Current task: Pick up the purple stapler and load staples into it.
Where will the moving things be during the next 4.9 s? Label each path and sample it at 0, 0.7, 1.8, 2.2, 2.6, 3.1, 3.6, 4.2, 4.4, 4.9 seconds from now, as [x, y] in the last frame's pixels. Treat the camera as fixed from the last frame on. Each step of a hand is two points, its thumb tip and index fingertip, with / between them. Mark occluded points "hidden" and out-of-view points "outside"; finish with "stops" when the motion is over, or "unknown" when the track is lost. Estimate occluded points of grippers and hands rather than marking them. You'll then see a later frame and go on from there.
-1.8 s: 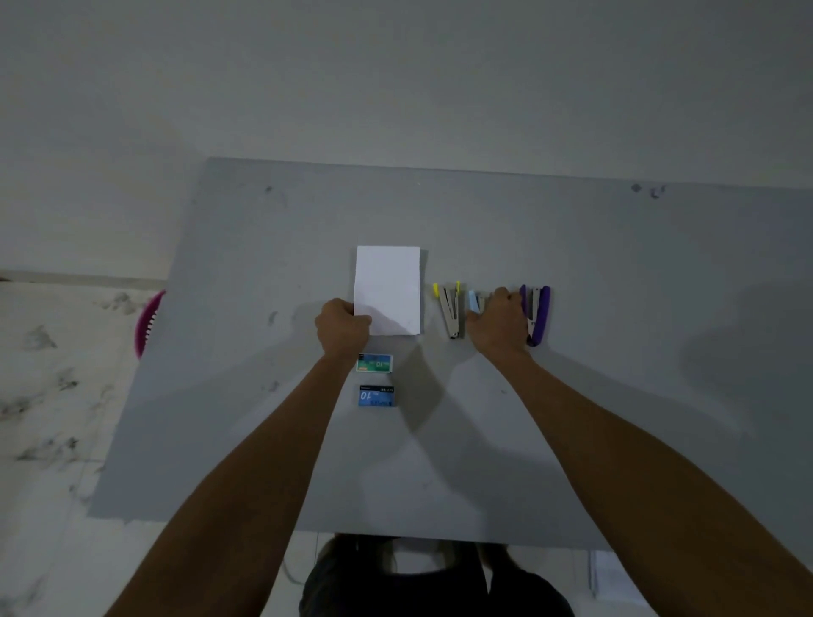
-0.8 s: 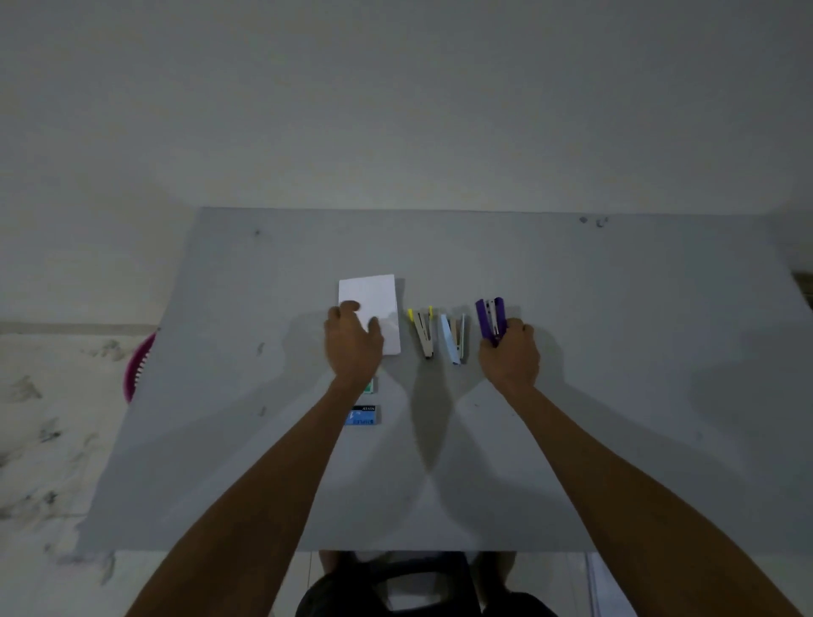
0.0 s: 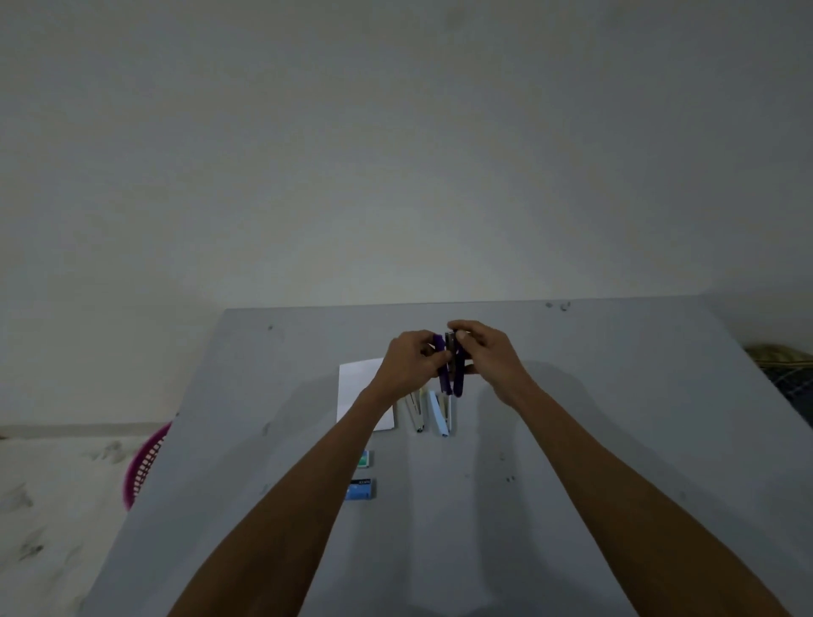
purple stapler: [451, 361] [431, 355] [438, 334] [431, 336] [422, 338] [431, 354] [442, 351] [441, 357] [440, 353] [436, 420]
left hand: [447, 354]/[444, 352] [413, 354]/[418, 332] [434, 341]/[426, 322] [419, 336]/[416, 323] [405, 334]/[410, 332] [401, 335]/[378, 323] [445, 356]/[436, 361] [436, 383]/[437, 362] [446, 363]/[433, 354] [445, 431]/[431, 427]
right hand: [462, 333]/[449, 326] [443, 325]/[448, 328] [465, 328]/[455, 332] [472, 330]/[468, 333] [473, 338]/[468, 337] [482, 336]/[475, 339] [478, 332]/[468, 331] [498, 332]/[462, 326] [491, 341]/[475, 343] [515, 450]/[511, 451]

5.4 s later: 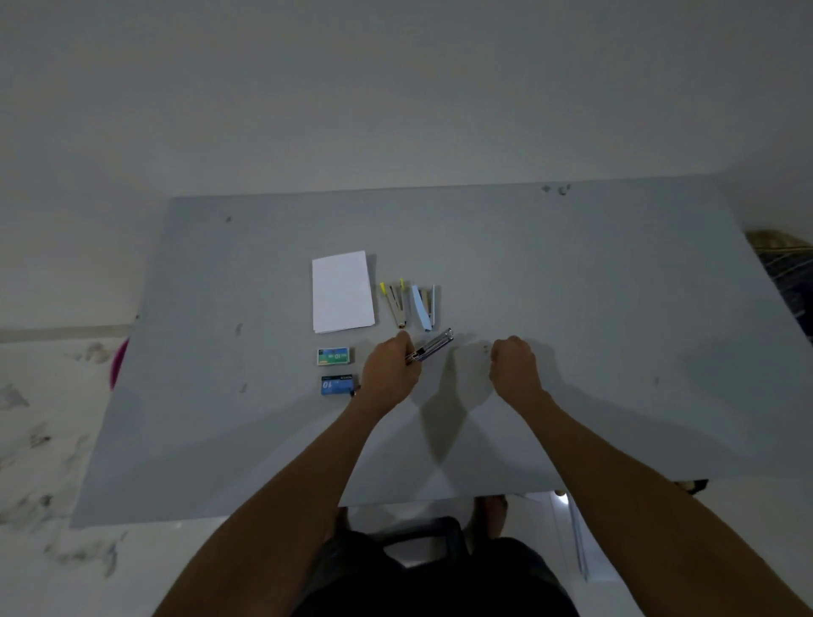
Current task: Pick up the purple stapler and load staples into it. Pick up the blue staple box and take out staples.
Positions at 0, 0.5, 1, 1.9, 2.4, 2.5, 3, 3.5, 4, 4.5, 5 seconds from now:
purple stapler: [420, 352] [425, 363] [433, 361] [412, 371] stops
blue staple box: [337, 384] [337, 384] [337, 384] [359, 346] [390, 299] [391, 295] [392, 289] [397, 290] [389, 288] [391, 283] [367, 296]
left hand: [416, 361]/[410, 357] [423, 364]/[416, 359] [422, 358]/[404, 345] [356, 353]/[357, 334] [389, 298]/[377, 300] [388, 295]/[382, 298] [388, 291]/[388, 294] [393, 290]/[391, 293] [385, 288]/[383, 293] [384, 284]/[373, 288] [365, 298]/[355, 292]
right hand: [502, 364]/[499, 361] [502, 365]/[504, 368] [483, 341]/[484, 342] [379, 341]/[377, 332] [412, 298]/[406, 287] [419, 290]/[412, 282] [438, 283]/[428, 275] [422, 288]/[423, 282] [444, 273]/[445, 273] [418, 277]/[417, 281] [386, 292]/[387, 292]

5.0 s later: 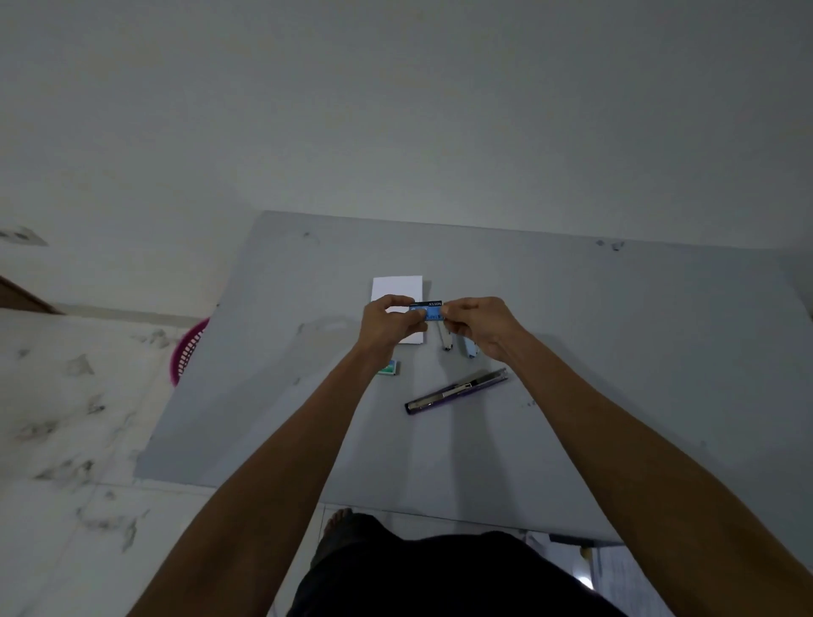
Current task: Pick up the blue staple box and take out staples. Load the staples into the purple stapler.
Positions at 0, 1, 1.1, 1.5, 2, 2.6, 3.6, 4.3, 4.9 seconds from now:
purple stapler: [455, 391] [455, 391] [455, 391] [461, 390] [471, 369] [479, 322] [482, 324] [485, 315] [491, 305]
blue staple box: [427, 310] [376, 384] stops
strip of staples: hidden [446, 352] [451, 350] [497, 350] [513, 351] [507, 315] [504, 320] hidden hidden
left hand: [423, 313]/[415, 306] [367, 385]/[359, 380] [363, 373]/[353, 371] [451, 374]/[442, 365] [467, 371]/[465, 363] [470, 322]/[473, 310] [475, 322]/[476, 310] [480, 316]/[480, 304] [477, 303]/[463, 279]
right hand: [443, 311]/[442, 312] [444, 358]/[448, 352] [451, 356]/[456, 350] [494, 351]/[502, 350] [515, 350]/[513, 343] [515, 316]/[510, 314] [514, 322]/[513, 322] [517, 312]/[511, 306] [529, 302]/[523, 296]

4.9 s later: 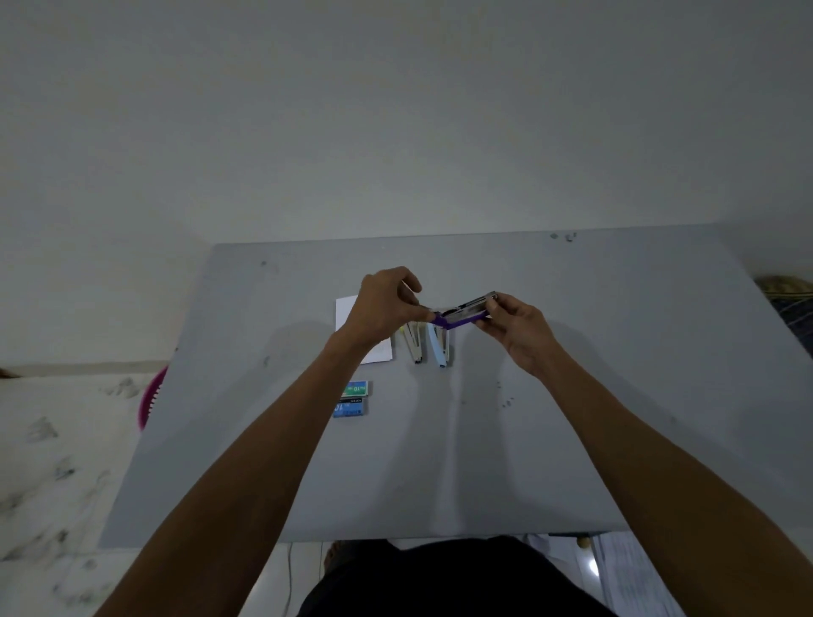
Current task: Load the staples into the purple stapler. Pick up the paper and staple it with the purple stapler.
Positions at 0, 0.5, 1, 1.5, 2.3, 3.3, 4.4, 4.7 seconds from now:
purple stapler: [451, 314] [450, 305] [461, 311] [447, 331] [437, 332] [494, 279] stops
white paper: [356, 326] [356, 326] [356, 326] [361, 324] [368, 313] [433, 260] [437, 271] [442, 271]
left hand: [434, 316]/[418, 293] [458, 314]/[446, 294] [452, 318]/[446, 313] [370, 335]/[361, 347] [352, 336]/[352, 335] [404, 268]/[408, 267] [385, 274]/[422, 260] [415, 247]/[417, 260]
right hand: [487, 306]/[480, 301] [466, 307]/[457, 299] [472, 295]/[463, 304] [432, 306]/[431, 322] [419, 329]/[421, 322] [461, 267]/[461, 268] [451, 265]/[458, 272] [458, 270]/[464, 265]

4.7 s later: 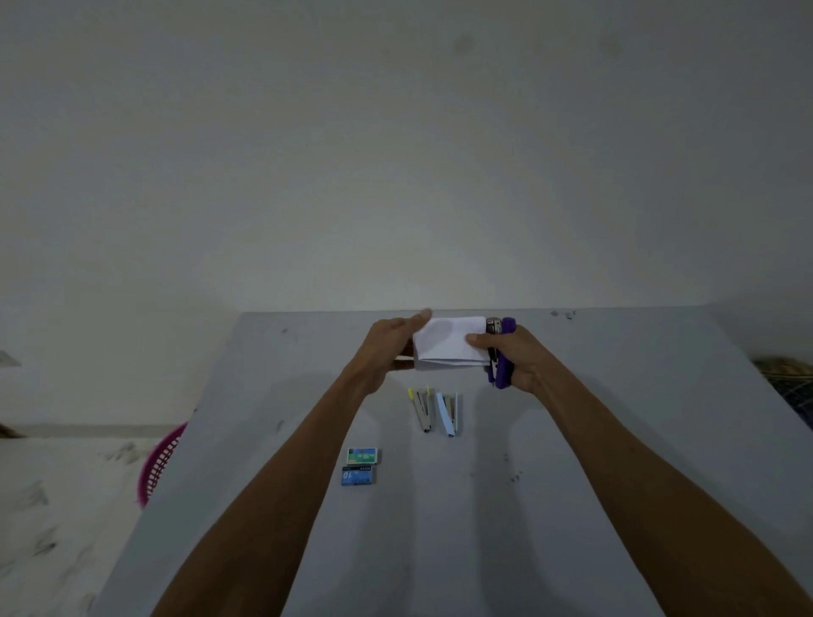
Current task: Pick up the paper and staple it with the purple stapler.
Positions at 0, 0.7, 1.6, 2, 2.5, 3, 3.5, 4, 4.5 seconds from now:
purple stapler: [502, 352] [489, 352] [476, 369] [459, 368] [461, 377] [462, 378] [462, 378] [474, 394] [476, 410]
white paper: [451, 342] [443, 317] [438, 313] [435, 316] [449, 324] [453, 323] [444, 326] [417, 353] [386, 388]
left hand: [428, 319]/[429, 331] [428, 330]/[425, 323] [421, 333]/[413, 338] [420, 337]/[414, 340] [430, 346]/[425, 348] [434, 346]/[426, 347] [423, 340]/[418, 345] [400, 371]/[394, 369] [376, 413]/[370, 411]
right hand: [466, 342]/[471, 337] [460, 332]/[463, 333] [464, 331]/[454, 352] [449, 340]/[432, 358] [441, 356]/[437, 361] [439, 357]/[437, 362] [443, 357]/[438, 363] [463, 385]/[469, 385] [467, 396]/[484, 406]

